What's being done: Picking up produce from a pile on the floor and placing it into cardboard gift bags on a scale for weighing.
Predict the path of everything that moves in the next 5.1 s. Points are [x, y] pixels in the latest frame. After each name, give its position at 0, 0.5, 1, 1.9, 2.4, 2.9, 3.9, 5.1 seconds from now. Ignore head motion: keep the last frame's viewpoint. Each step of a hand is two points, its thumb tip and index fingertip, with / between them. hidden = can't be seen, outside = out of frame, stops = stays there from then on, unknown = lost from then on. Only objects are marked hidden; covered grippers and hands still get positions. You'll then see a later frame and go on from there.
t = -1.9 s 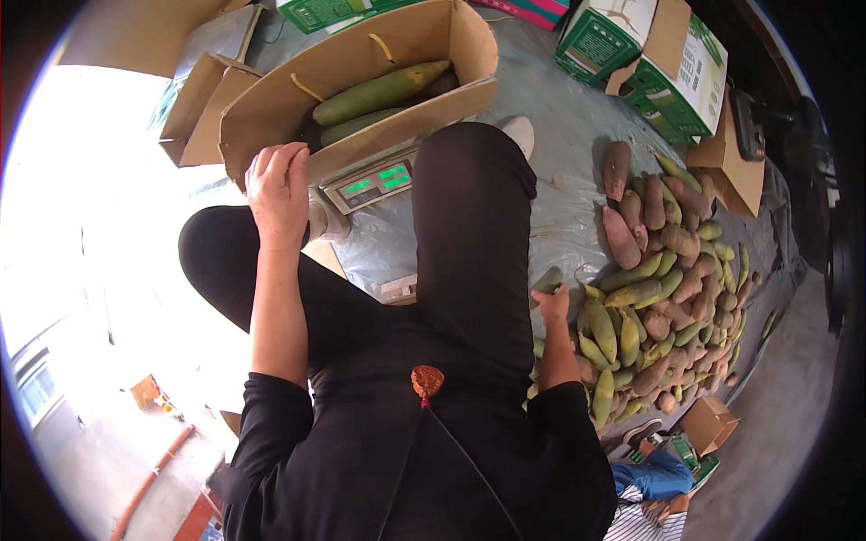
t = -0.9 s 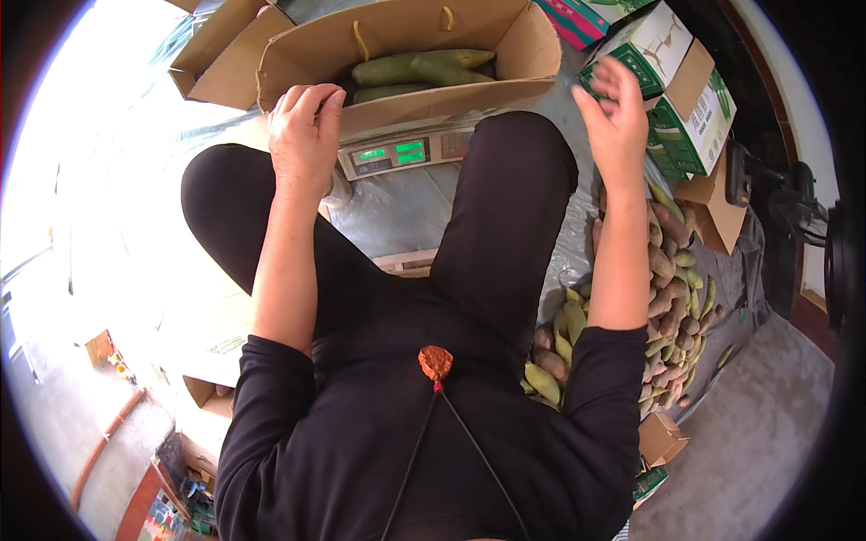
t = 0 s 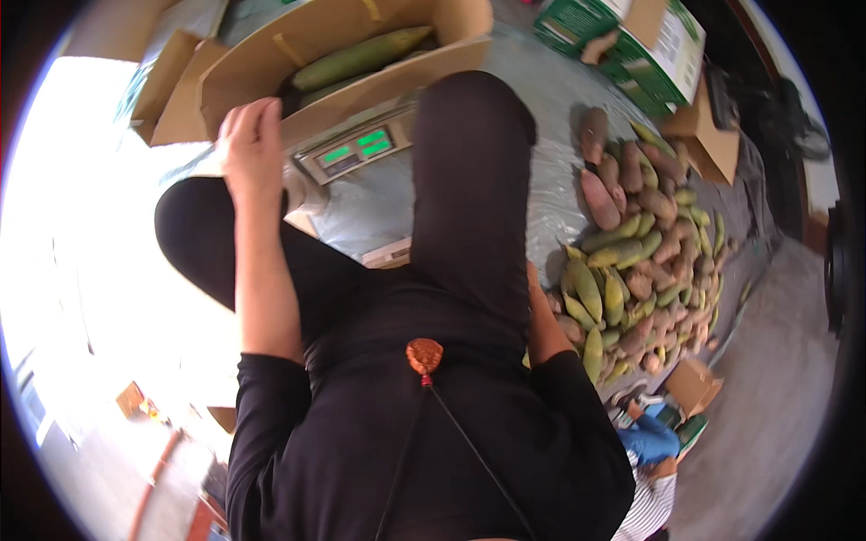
plump reddish-brown radish: hidden [582, 368] [582, 368] [582, 368] [553, 372] [624, 269] [260, 111] [260, 111]
left hand: [271, 106]/[270, 102] [246, 110]/[246, 105] [255, 102]/[254, 97] [242, 102]/[240, 98] [263, 105]/[261, 102] [255, 103]/[254, 101] unknown
right hand: [504, 262]/[502, 262] [482, 265]/[489, 258] [514, 284]/[519, 278] [593, 344]/[605, 363] [560, 361]/[560, 374] [603, 269]/[630, 261] [377, 5]/outside outside

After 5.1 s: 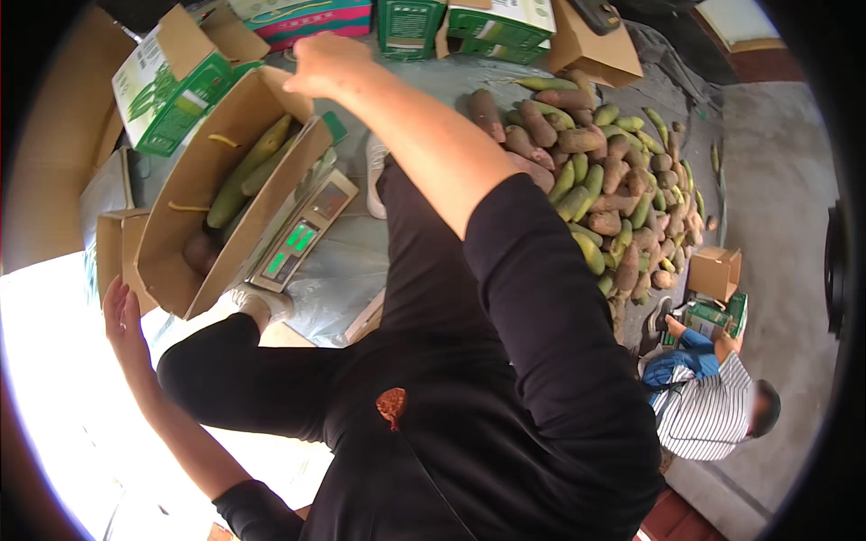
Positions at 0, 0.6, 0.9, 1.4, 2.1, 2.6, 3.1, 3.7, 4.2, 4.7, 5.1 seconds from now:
cardboard gift box with yellow rope handles: [237, 189] [239, 198] [241, 192] [236, 190] [154, 280] [258, 433] [308, 424] [282, 449] [283, 451] [290, 448] [305, 451]
left hand: [128, 291]/[119, 278] [159, 287]/[162, 315] [170, 275]/[174, 298] [171, 283]/[175, 295] [158, 384]/[166, 383] [287, 495]/[286, 494] [299, 490]/[304, 495] [287, 350]/[260, 343] [304, 339]/[283, 357] [335, 355]/[299, 363] [363, 386]/[333, 390]
right hand: [289, 87]/[307, 61] [297, 99]/[332, 88] [303, 97]/[335, 81] [308, 87]/[323, 78] [144, 186]/[152, 165] [218, 383]/[217, 377] [154, 335]/[160, 323] [210, 143]/[216, 139] [227, 136]/[231, 134] [243, 124]/[246, 121] [265, 116]/[267, 115]

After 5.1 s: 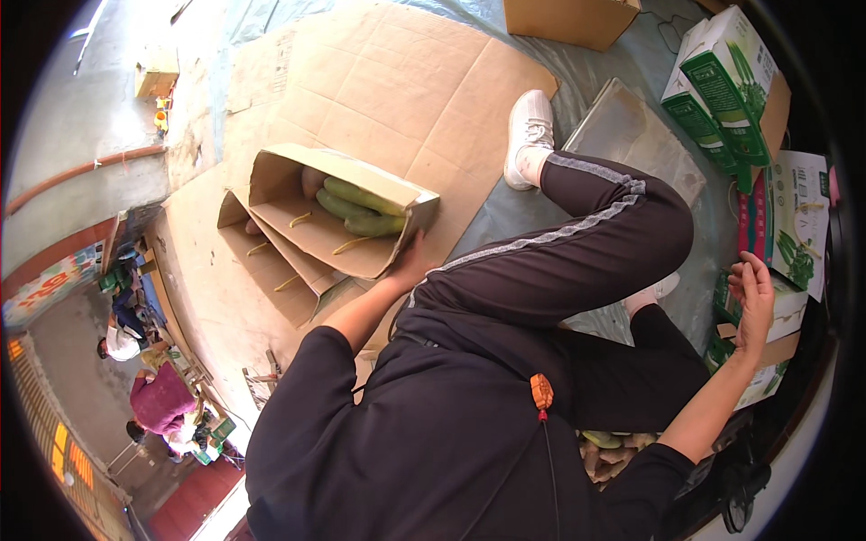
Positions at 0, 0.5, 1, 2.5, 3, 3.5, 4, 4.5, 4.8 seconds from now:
cardboard gift box with yellow rope handles: [341, 210] [309, 198] [610, 356] stops
cardboard gift box with yellow rope handles: [767, 367] [767, 367] [767, 367] [760, 372] [754, 383] [717, 417] [774, 405] [793, 307] [749, 229]
left hand: [435, 267]/[418, 228] [364, 259]/[351, 245] [438, 185]/[438, 177] [682, 162]/[696, 151] [689, 165]/[700, 153] [689, 166]/[703, 157] [726, 190]/[757, 165] [724, 55]/[703, 52] [631, 51]/[611, 52]
right hand: [748, 264]/[743, 253] [739, 262]/[734, 250] [729, 303]/[730, 291] [729, 342]/[726, 336] [716, 391]/[717, 383] [648, 427]/[651, 428] [676, 488]/[689, 475] [759, 412]/[764, 392] [758, 317]/[755, 306]

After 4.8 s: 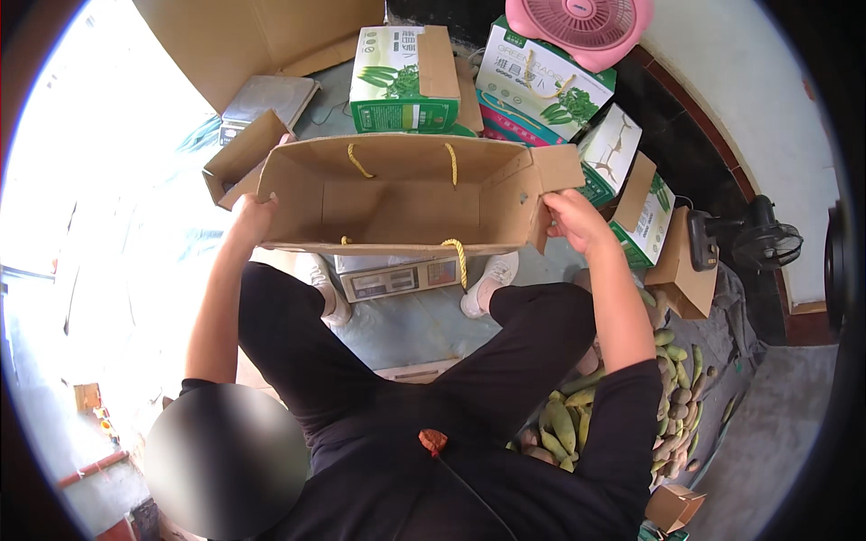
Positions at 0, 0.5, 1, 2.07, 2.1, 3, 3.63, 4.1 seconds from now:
cardboard gift box with yellow rope handles: [403, 193] [398, 212] [387, 214] [403, 210] [403, 209] [448, 215] [424, 213] [436, 214]
left hand: [276, 195]/[276, 205] [296, 231]/[295, 239] [294, 237]/[290, 243] [372, 263]/[376, 239] [371, 262]/[376, 243] [362, 246]/[372, 207] [346, 234]/[342, 222] [351, 238]/[351, 225]
right hand: [544, 195]/[534, 195] [513, 207]/[526, 197] [460, 241]/[459, 235] [564, 264]/[563, 250] [566, 272]/[566, 259] [490, 375]/[492, 371] [542, 442]/[548, 437] [555, 486]/[569, 474]

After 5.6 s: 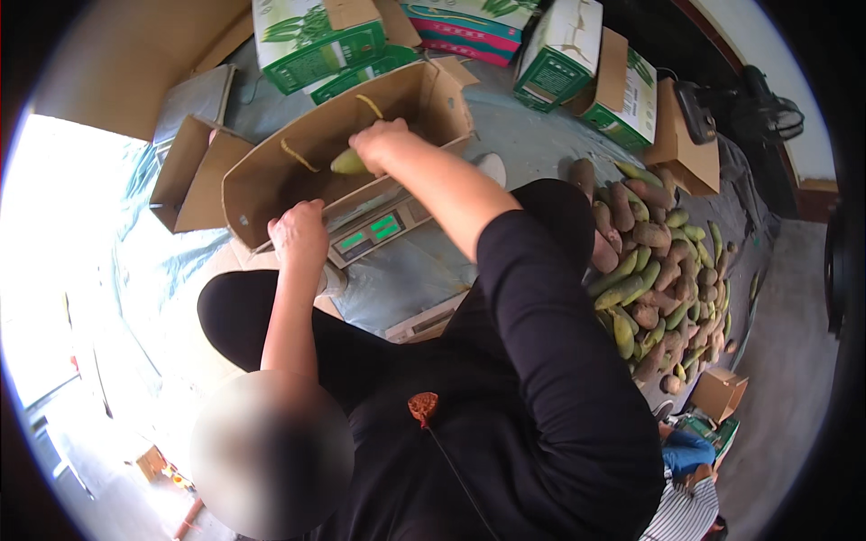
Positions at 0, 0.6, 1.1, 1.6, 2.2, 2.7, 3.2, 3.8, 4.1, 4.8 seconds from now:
long green radish: [352, 161] hidden hidden hidden [366, 179] stops
thick green radish: [589, 383] [589, 383] [589, 383] [589, 383] [585, 359] [573, 144] [338, 161] [342, 171] stops
small reddish-brown radish: [602, 361] [602, 361] [581, 365] [582, 370] hidden hidden hidden hidden [562, 293] [562, 293]
left hand: [313, 223]/[322, 216] [304, 217]/[296, 199] [300, 213]/[294, 200] [305, 219]/[303, 203] [314, 230]/[322, 221] [319, 229]/[326, 222] [320, 225]/[327, 222] [309, 218]/[308, 205] [314, 217]/[308, 203] [301, 215]/[292, 202]
right hand: [379, 172]/[363, 149] [541, 122]/[530, 99] [577, 361]/[584, 352] [567, 385]/[567, 378] [594, 360]/[609, 343] [613, 156]/[623, 125] [339, 144]/[369, 122] [484, 94]/[476, 77] [612, 235]/[611, 227] [514, 379]/[514, 371]

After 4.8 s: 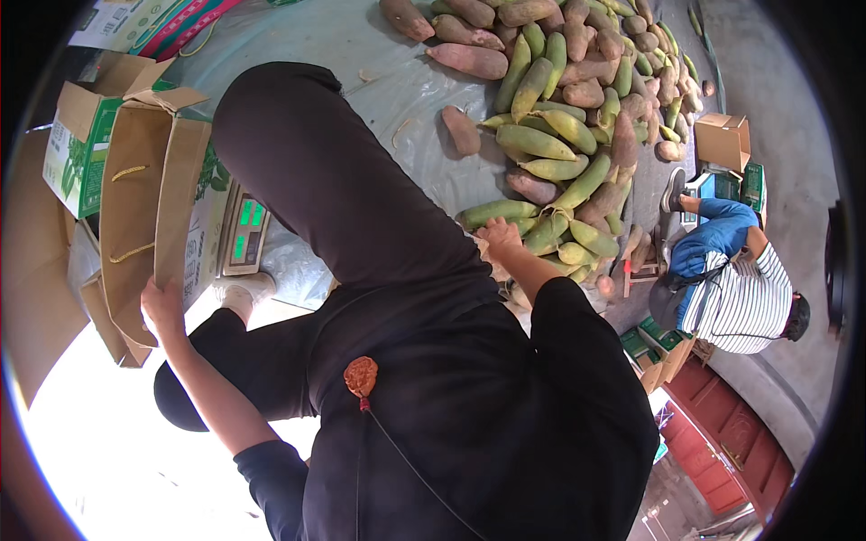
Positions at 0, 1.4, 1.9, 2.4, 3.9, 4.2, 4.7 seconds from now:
cardboard gift box with yellow rope handles: [156, 216] [156, 210] [153, 237] [152, 236] [156, 209] [157, 203] [153, 211]
dark green radish: [497, 212] [418, 11] [81, 225] hidden hidden [175, 232] [175, 232]
small reddish-brown radish: [460, 130] hidden hidden hidden [430, 130] [425, 135] [166, 69]
left hand: [171, 279]/[163, 274] [178, 280]/[179, 267] [178, 278]/[176, 262] [173, 280]/[173, 271] [171, 290]/[163, 280] [179, 288]/[175, 280] [181, 284]/[179, 271]
right hand: [489, 243]/[483, 234] outside [75, 227]/[55, 215] [115, 261]/[117, 234] [429, 153]/[448, 132] [430, 149]/[445, 131] [256, 57]/[251, 17]

